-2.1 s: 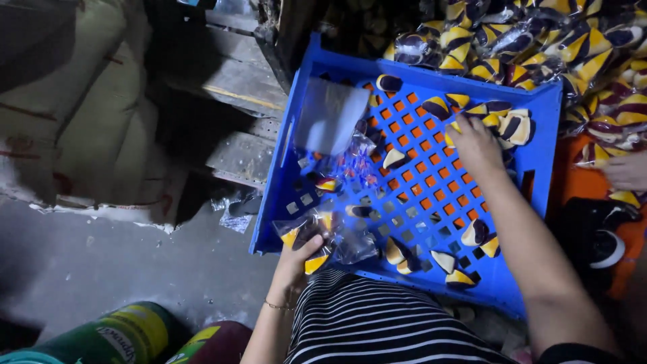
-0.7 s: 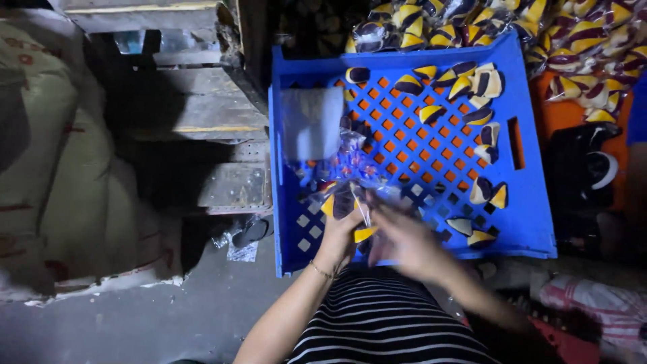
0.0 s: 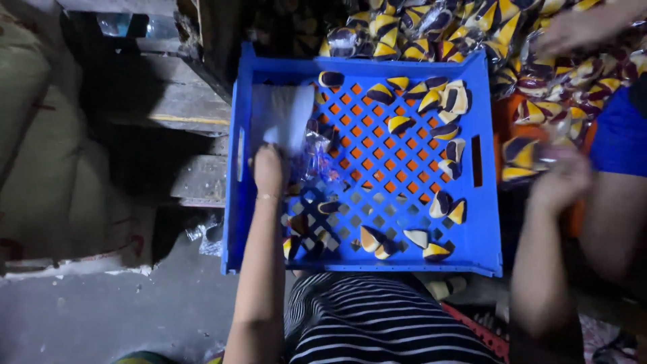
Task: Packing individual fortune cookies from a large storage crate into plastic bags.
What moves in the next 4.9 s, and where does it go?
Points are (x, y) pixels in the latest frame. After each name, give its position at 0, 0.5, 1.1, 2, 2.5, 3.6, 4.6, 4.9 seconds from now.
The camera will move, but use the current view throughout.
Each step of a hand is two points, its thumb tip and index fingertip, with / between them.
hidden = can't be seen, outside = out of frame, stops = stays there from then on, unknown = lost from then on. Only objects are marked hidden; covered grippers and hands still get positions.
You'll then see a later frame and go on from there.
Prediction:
clear plastic bag: (283, 126) (347, 231) (273, 252) (357, 227) (350, 217) (269, 220) (294, 241) (281, 232)
yellow and purple cookie: (380, 94) (380, 94) (380, 94) (380, 94) (380, 94) (380, 94) (380, 94) (368, 106)
yellow and purple cookie: (400, 124) (400, 124) (400, 124) (360, 189) hidden (267, 247) (290, 268) (273, 265)
left hand: (277, 152)/(275, 150) (348, 240)/(343, 225) (238, 248)/(253, 244) (355, 210)/(357, 199) (349, 210)/(353, 191) (273, 217)/(275, 221) (290, 239)/(289, 243) (270, 230)/(275, 232)
right hand: (565, 157)/(567, 150) (362, 223)/(355, 210) (331, 215)/(325, 201) (375, 193)/(372, 184) (362, 227)/(365, 231) (304, 217)/(291, 203) (367, 145)/(369, 110) (369, 119)/(364, 103)

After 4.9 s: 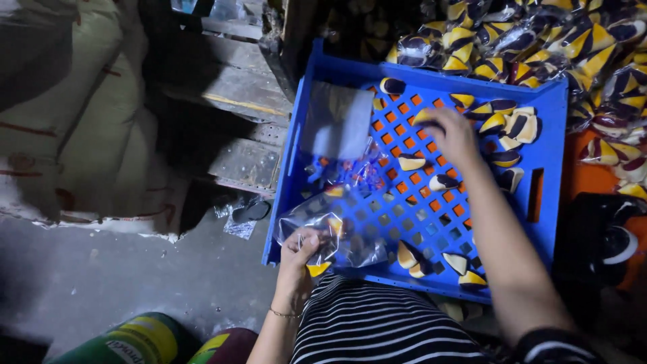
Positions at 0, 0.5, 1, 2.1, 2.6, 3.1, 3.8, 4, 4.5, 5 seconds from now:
clear plastic bag: (330, 237) (331, 222) (341, 209) (352, 242) (336, 244) (352, 222) (610, 207) (600, 216) (611, 223) hidden
clear plastic bag: hidden hidden hidden hidden hidden hidden (338, 130) (356, 137) (399, 256) (327, 248)
yellow and purple cookie: (427, 119) (364, 217) (311, 197) (316, 236) (313, 227) (339, 216) hidden hidden hidden hidden
yellow and purple cookie: (317, 268) (321, 249) (323, 233) (339, 274) (321, 268) (358, 259) hidden hidden hidden hidden
left hand: (320, 234)/(322, 235) (331, 223)/(329, 215) (337, 211)/(332, 200) (342, 234)/(342, 230) (339, 241)/(334, 227) (373, 220)/(365, 204) (335, 153)/(330, 155) (339, 143)/(340, 148) (384, 223)/(381, 233) (295, 238)/(315, 234)
right hand: (427, 134)/(426, 117) (374, 225)/(378, 207) (403, 211)/(406, 185) (421, 192)/(424, 177) (422, 208)/(426, 189) (368, 253)/(368, 221) outside (616, 203)/(635, 194) (420, 229)/(420, 231) (463, 104)/(488, 105)

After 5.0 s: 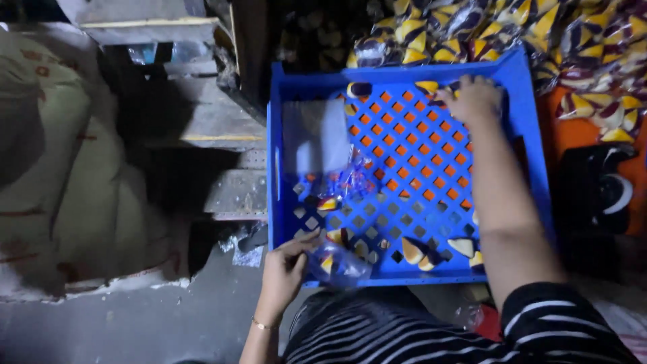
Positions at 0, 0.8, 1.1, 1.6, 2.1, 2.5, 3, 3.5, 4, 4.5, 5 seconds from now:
clear plastic bag: (338, 263) (374, 270) (397, 263) (403, 246) (380, 245) (342, 241) (341, 228) (384, 241) (355, 239) (323, 233) (354, 231)
left hand: (304, 260)/(322, 252) (333, 261)/(354, 248) (355, 259)/(374, 248) (377, 231)/(385, 218) (366, 221)/(359, 216) (351, 242)/(350, 241) (326, 227)/(325, 230) (380, 232)/(373, 224) (345, 238)/(339, 233) (313, 227)/(314, 224) (380, 230)/(358, 210)
right hand: (438, 89)/(464, 84) (420, 190)/(426, 179) (431, 186)/(430, 177) (409, 184)/(405, 176) (373, 266)/(369, 251) (355, 260)/(348, 256) (452, 147)/(456, 135) (404, 234)/(405, 215) (459, 140)/(466, 118) (423, 157)/(443, 145) (384, 253)/(370, 215)

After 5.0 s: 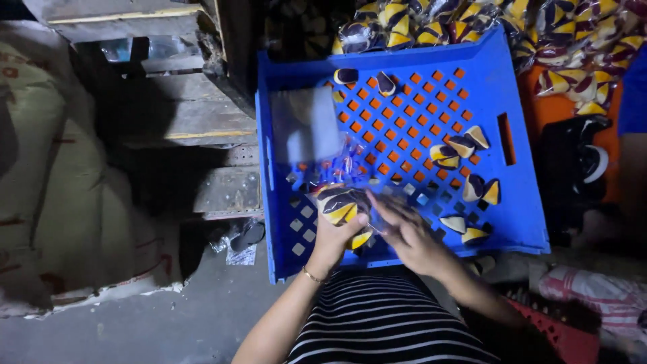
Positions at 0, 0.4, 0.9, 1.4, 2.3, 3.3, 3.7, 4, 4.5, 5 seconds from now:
clear plastic bag: (350, 212) (401, 187) (563, 136) (575, 134) hidden hidden hidden hidden hidden hidden
clear plastic bag: hidden hidden (308, 132) (367, 211) (362, 235) (409, 203) (367, 236) (317, 237) (323, 239) (358, 246)
purple and cream cookie: (473, 188) (473, 188) (473, 188) (473, 188) (463, 185) (382, 217) (360, 259) (299, 259) (308, 265) (347, 270)
purple and cream cookie: (476, 138) (476, 138) (476, 138) (476, 138) (476, 138) (476, 138) (476, 138) (428, 139) (388, 127) (392, 134)
left hand: (374, 211)/(350, 194) (392, 182)/(385, 173) (310, 158)/(308, 157) (362, 224)/(367, 208) (336, 223)/(351, 215) (381, 191)/(367, 182) (367, 230)/(364, 227) (302, 228)/(301, 231) (307, 235)/(304, 241) (340, 240)/(337, 243)
right hand: (381, 231)/(363, 196) (420, 189)/(438, 166) (576, 131)/(581, 124) (372, 216)/(369, 194) (456, 191)/(467, 179) (392, 228)/(385, 217) (381, 248)/(379, 240) (429, 146)/(440, 138) (383, 139)/(383, 124) (382, 94)/(379, 68)

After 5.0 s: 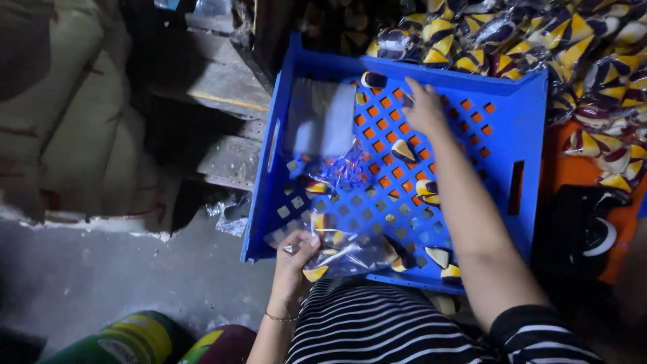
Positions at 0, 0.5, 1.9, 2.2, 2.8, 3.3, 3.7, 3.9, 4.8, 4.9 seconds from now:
clear plastic bag: (334, 252) (318, 228) (323, 195) (322, 204) (313, 256) (277, 262) (290, 255) (318, 249) (569, 207) (565, 205)
yellow and purple cookie: (408, 100) (409, 135) (292, 201) (269, 216) (284, 233) (271, 226) (306, 224) (323, 222) hidden hidden
purple and cream cookie: (315, 272) (304, 252) (310, 227) (296, 238) (302, 271) (272, 272) (307, 267) (336, 264) hidden hidden
yellow and purple cookie: (427, 189) hidden hidden (419, 180) (398, 174) (392, 177) (327, 235) (341, 222) hidden hidden
left hand: (318, 241)/(315, 243) (306, 218)/(307, 220) (327, 208)/(322, 198) (297, 207)/(292, 185) (311, 232)/(309, 213) (287, 231)/(295, 210) (335, 236)/(324, 213) (348, 225)/(343, 208) (326, 154)/(318, 158) (325, 156)/(315, 157)
right hand: (406, 108)/(410, 82) (416, 146)/(415, 133) (388, 215)/(402, 185) (423, 177)/(422, 167) (401, 178)/(399, 168) (387, 187)/(398, 163) (332, 245)/(336, 220) (350, 239)/(352, 227) (588, 202)/(591, 195) (574, 199)/(581, 191)

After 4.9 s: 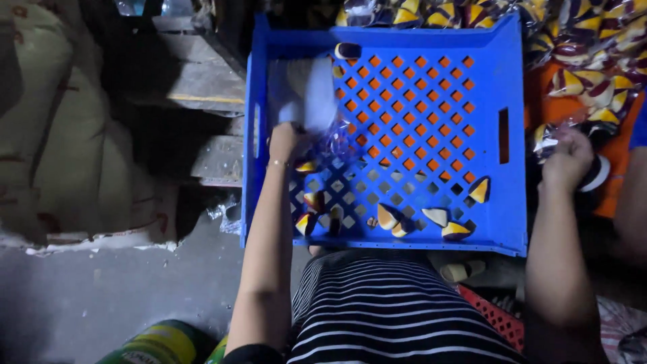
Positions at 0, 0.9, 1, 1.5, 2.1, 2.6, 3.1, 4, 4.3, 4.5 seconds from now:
clear plastic bag: (556, 140) (518, 130) (518, 130) hidden hidden hidden hidden hidden hidden hidden
clear plastic bag: (309, 111) (315, 221) (285, 218) (308, 243) (331, 279) (365, 252) (342, 170) (357, 180) (326, 204) (300, 206)
orange and purple cookie: (387, 216) (379, 222) (379, 222) (374, 225) (376, 170) (373, 170) (359, 193) (332, 187) (324, 214) (300, 233)
left hand: (312, 132)/(303, 136) (290, 207)/(284, 211) (262, 199)/(269, 191) (255, 253)/(278, 240) (288, 296)/(304, 272) (336, 251)/(342, 236) (340, 173)/(344, 169) (327, 166)/(320, 169) (307, 173)/(334, 192) (303, 200)/(301, 199)
right hand: (566, 136)/(572, 126) (353, 237)/(354, 228) (362, 220)/(367, 201) (375, 230)/(360, 214) (341, 237)/(334, 224) (375, 178)/(368, 167) (367, 203)/(363, 192) (329, 196)/(331, 182) (333, 219)/(329, 207) (319, 218)/(307, 193)

